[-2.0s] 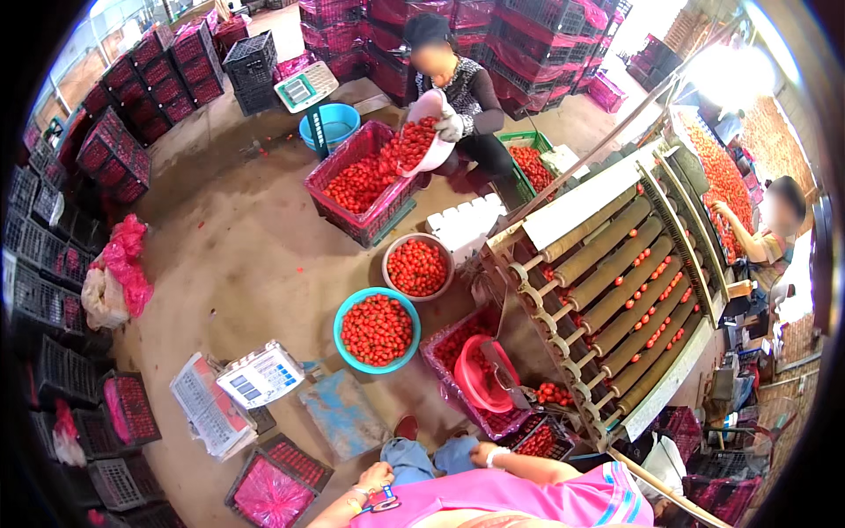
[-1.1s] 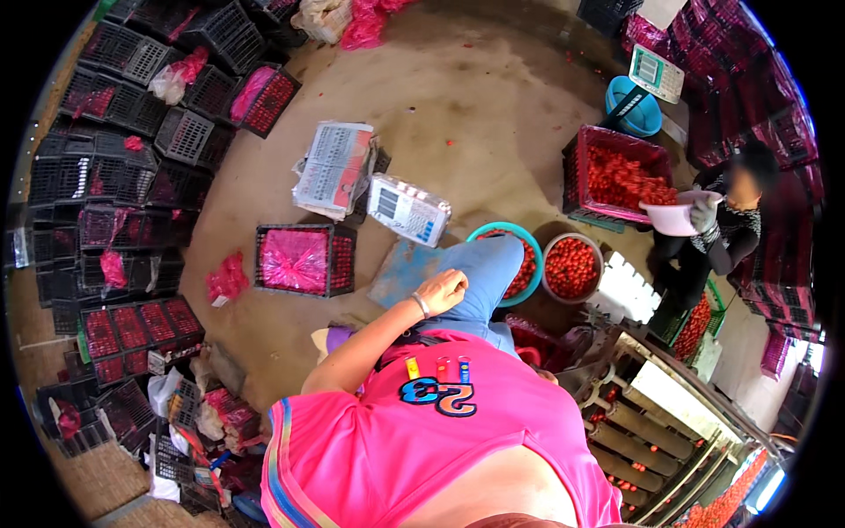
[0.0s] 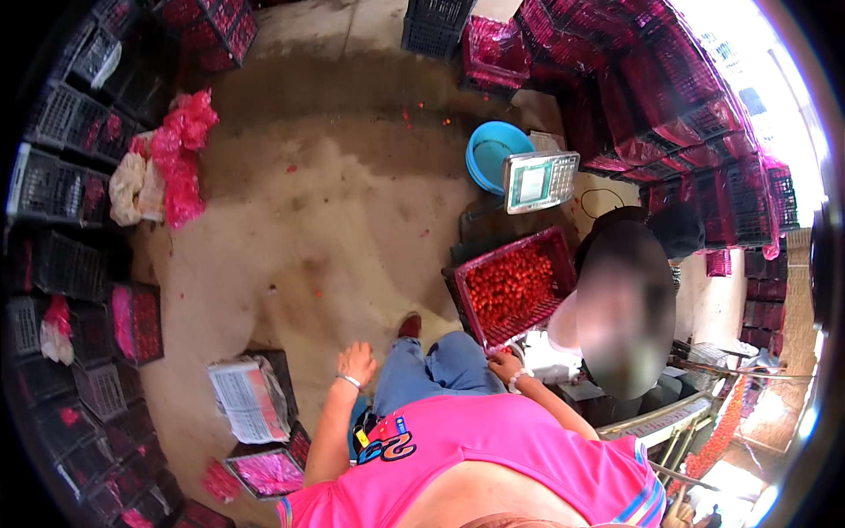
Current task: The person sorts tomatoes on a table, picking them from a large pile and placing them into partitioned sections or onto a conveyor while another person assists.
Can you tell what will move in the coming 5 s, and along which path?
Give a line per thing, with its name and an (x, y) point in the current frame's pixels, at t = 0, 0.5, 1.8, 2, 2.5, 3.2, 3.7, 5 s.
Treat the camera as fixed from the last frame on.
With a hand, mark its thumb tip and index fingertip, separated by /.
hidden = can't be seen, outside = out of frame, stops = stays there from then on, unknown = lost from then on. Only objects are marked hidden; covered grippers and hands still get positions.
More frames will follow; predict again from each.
left hand: (374, 361)/(369, 352) (374, 238)/(371, 227) (536, 96)/(538, 100) (553, 103)/(555, 106) (593, 134)/(594, 139) (660, 146)/(662, 148) (661, 159)/(660, 160) (719, 253)/(718, 254)
right hand: (487, 363)/(488, 358) (450, 243)/(447, 238) (570, 125)/(569, 129) (574, 139)/(572, 145) (601, 164)/(597, 170) (675, 167)/(672, 169) (684, 186)/(680, 185) (721, 306)/(719, 308)

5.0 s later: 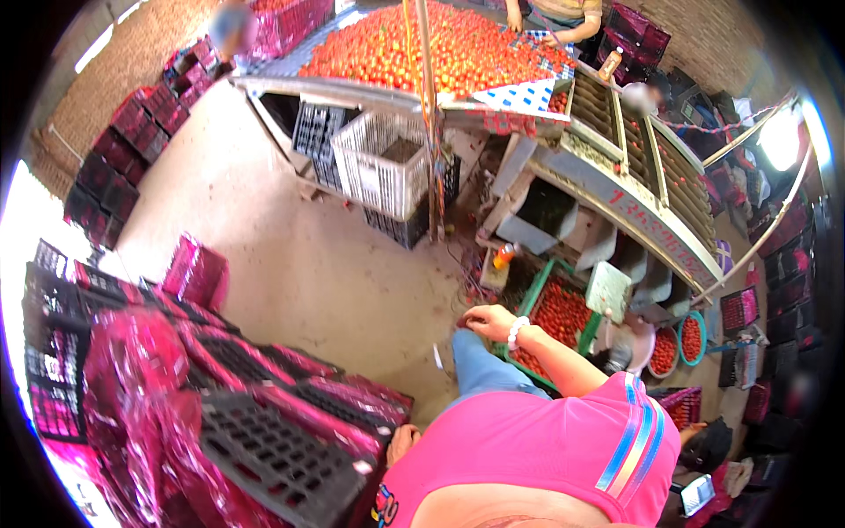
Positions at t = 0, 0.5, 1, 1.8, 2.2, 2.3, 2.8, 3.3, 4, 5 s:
left hand: (420, 436)/(416, 430) (439, 268)/(436, 263) (472, 191)/(474, 187) (508, 154)/(511, 153) (528, 137)/(530, 137) (525, 126)/(528, 129) (511, 91)/(512, 92) (497, 93)/(498, 95) (487, 94)/(484, 97) (482, 93)/(487, 96)
right hand: (469, 324)/(465, 317) (561, 124)/(560, 112) (657, 37)/(655, 37) unknown

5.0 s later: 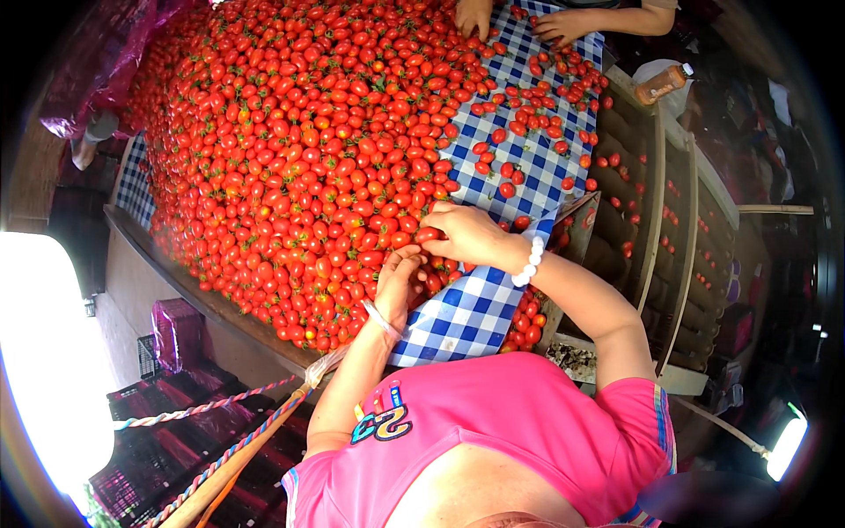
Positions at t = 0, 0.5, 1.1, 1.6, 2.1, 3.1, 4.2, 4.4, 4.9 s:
handful of cherry tomatoes: (417, 275) (396, 273) (405, 275) (415, 281) stops
left hand: (409, 251)/(420, 246) (382, 249)/(399, 238) (397, 251)/(408, 253) (405, 247)/(415, 257) (409, 246)/(417, 254) (407, 250)/(417, 259) stops
right hand: (431, 247)/(427, 229) (475, 254)/(460, 244) (453, 222)/(448, 214) (449, 149)/(448, 143) (528, 241)/(525, 234) (504, 173)/(488, 150) (560, 242)/(549, 232) (496, 227)/(486, 215) (492, 205)/(485, 194)

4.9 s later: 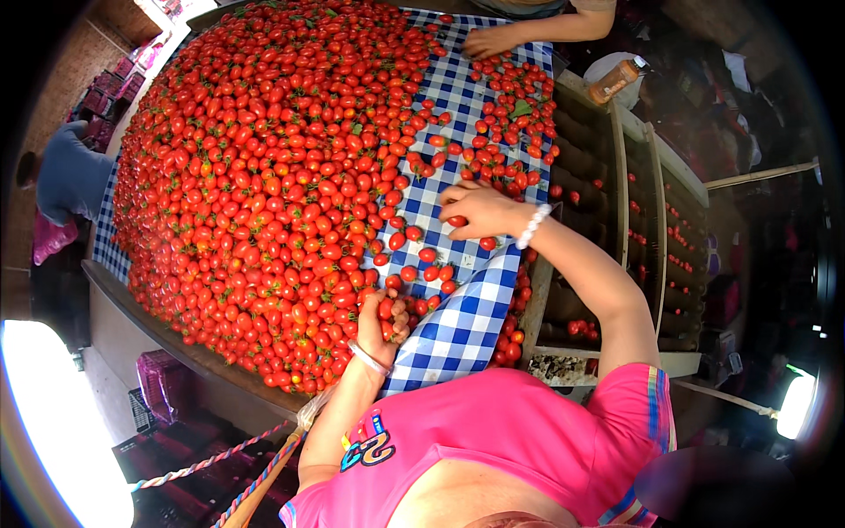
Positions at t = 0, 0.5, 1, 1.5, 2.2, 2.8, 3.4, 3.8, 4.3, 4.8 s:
blue and white checkered cloth: (465, 310) (465, 310) (465, 310) (465, 310) (465, 310) (465, 310) (465, 310) (465, 310) (469, 320) (425, 312)
handful of cherry tomatoes: (389, 315) (392, 313) (390, 310) (385, 314) (385, 314) (384, 315) (367, 316) (381, 315) (399, 315) (505, 341)
left hand: (380, 287)/(392, 294) (381, 284)/(398, 287) (374, 286)/(395, 279) (375, 289)/(387, 280) (378, 288)/(390, 283) (376, 290)/(388, 285) (352, 292)/(363, 283) (370, 291)/(381, 285) (390, 297)/(413, 289) (500, 363)/(514, 326)
right hand: (458, 229)/(449, 219) (452, 188)/(447, 175) (507, 209)/(491, 195) (419, 190)/(403, 175) (472, 144)/(459, 120) (515, 140)/(516, 128) (451, 277)/(441, 273) (405, 231)/(402, 225) (510, 324)/(504, 306) (478, 245)/(468, 237)

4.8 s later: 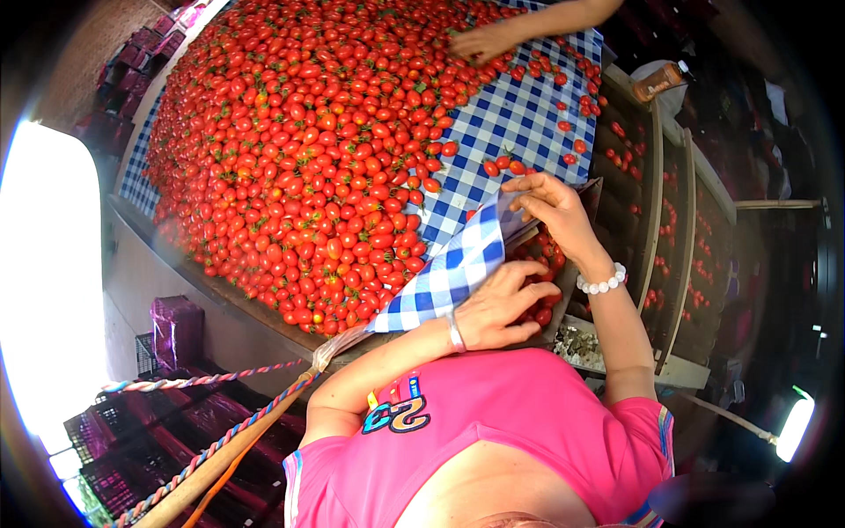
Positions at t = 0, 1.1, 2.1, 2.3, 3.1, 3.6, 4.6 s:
blue and white checkered cloth: (459, 264) (446, 216) (482, 282) (480, 284) (487, 238) (486, 236) (478, 241)
left hand: (531, 320)/(550, 281) (450, 250)/(444, 230) (475, 320)/(466, 296) (479, 286)/(470, 234) (477, 284)/(476, 253) stops
right hand: (521, 199)/(512, 190) (513, 191)/(500, 171) (506, 269)/(486, 251) (499, 263)/(485, 251) (444, 165)/(425, 149) (453, 120)/(452, 96) (462, 162)/(450, 150)

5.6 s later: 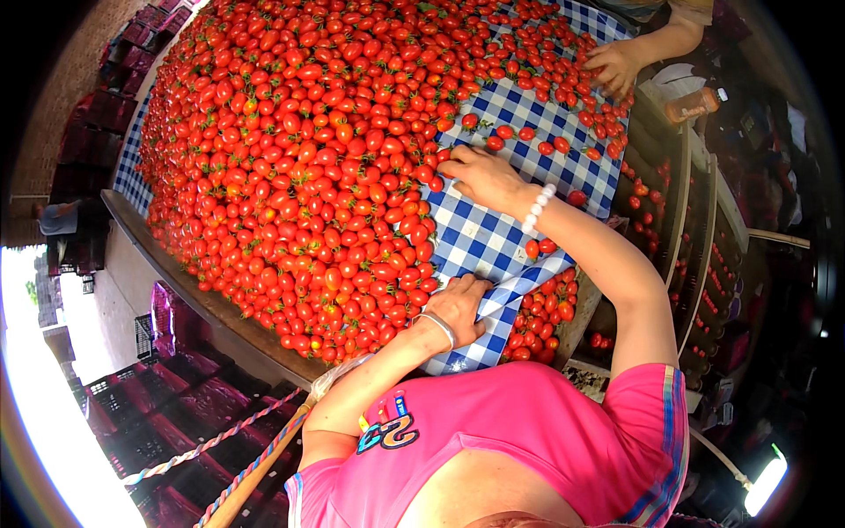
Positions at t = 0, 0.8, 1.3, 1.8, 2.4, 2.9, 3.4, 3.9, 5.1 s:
blue and white checkered cloth: (491, 264) (496, 232) (501, 290) (500, 276) stops
small bunch of cherry tomatoes: hidden (380, 269) (457, 233) (534, 141) hidden hidden hidden hidden hidden
red cherry tomato: hidden hidden hidden hidden (420, 270) (433, 279) (441, 279) (441, 281) (435, 284)
left hand: (481, 321)/(486, 286) (482, 322)/(474, 288) (480, 319)/(484, 282) (480, 320)/(484, 285) (419, 249)/(424, 238) (442, 275)/(446, 250) (445, 277)/(453, 252) (445, 276)/(455, 254) (442, 265)/(451, 257)
right hand: (460, 184)/(452, 170) (408, 300)/(377, 291) (474, 259)/(458, 255) (529, 171)/(519, 167) (412, 198)/(395, 181) (422, 128)/(413, 121) (421, 122)/(416, 107) (448, 118)/(451, 115) (505, 103)/(501, 83)

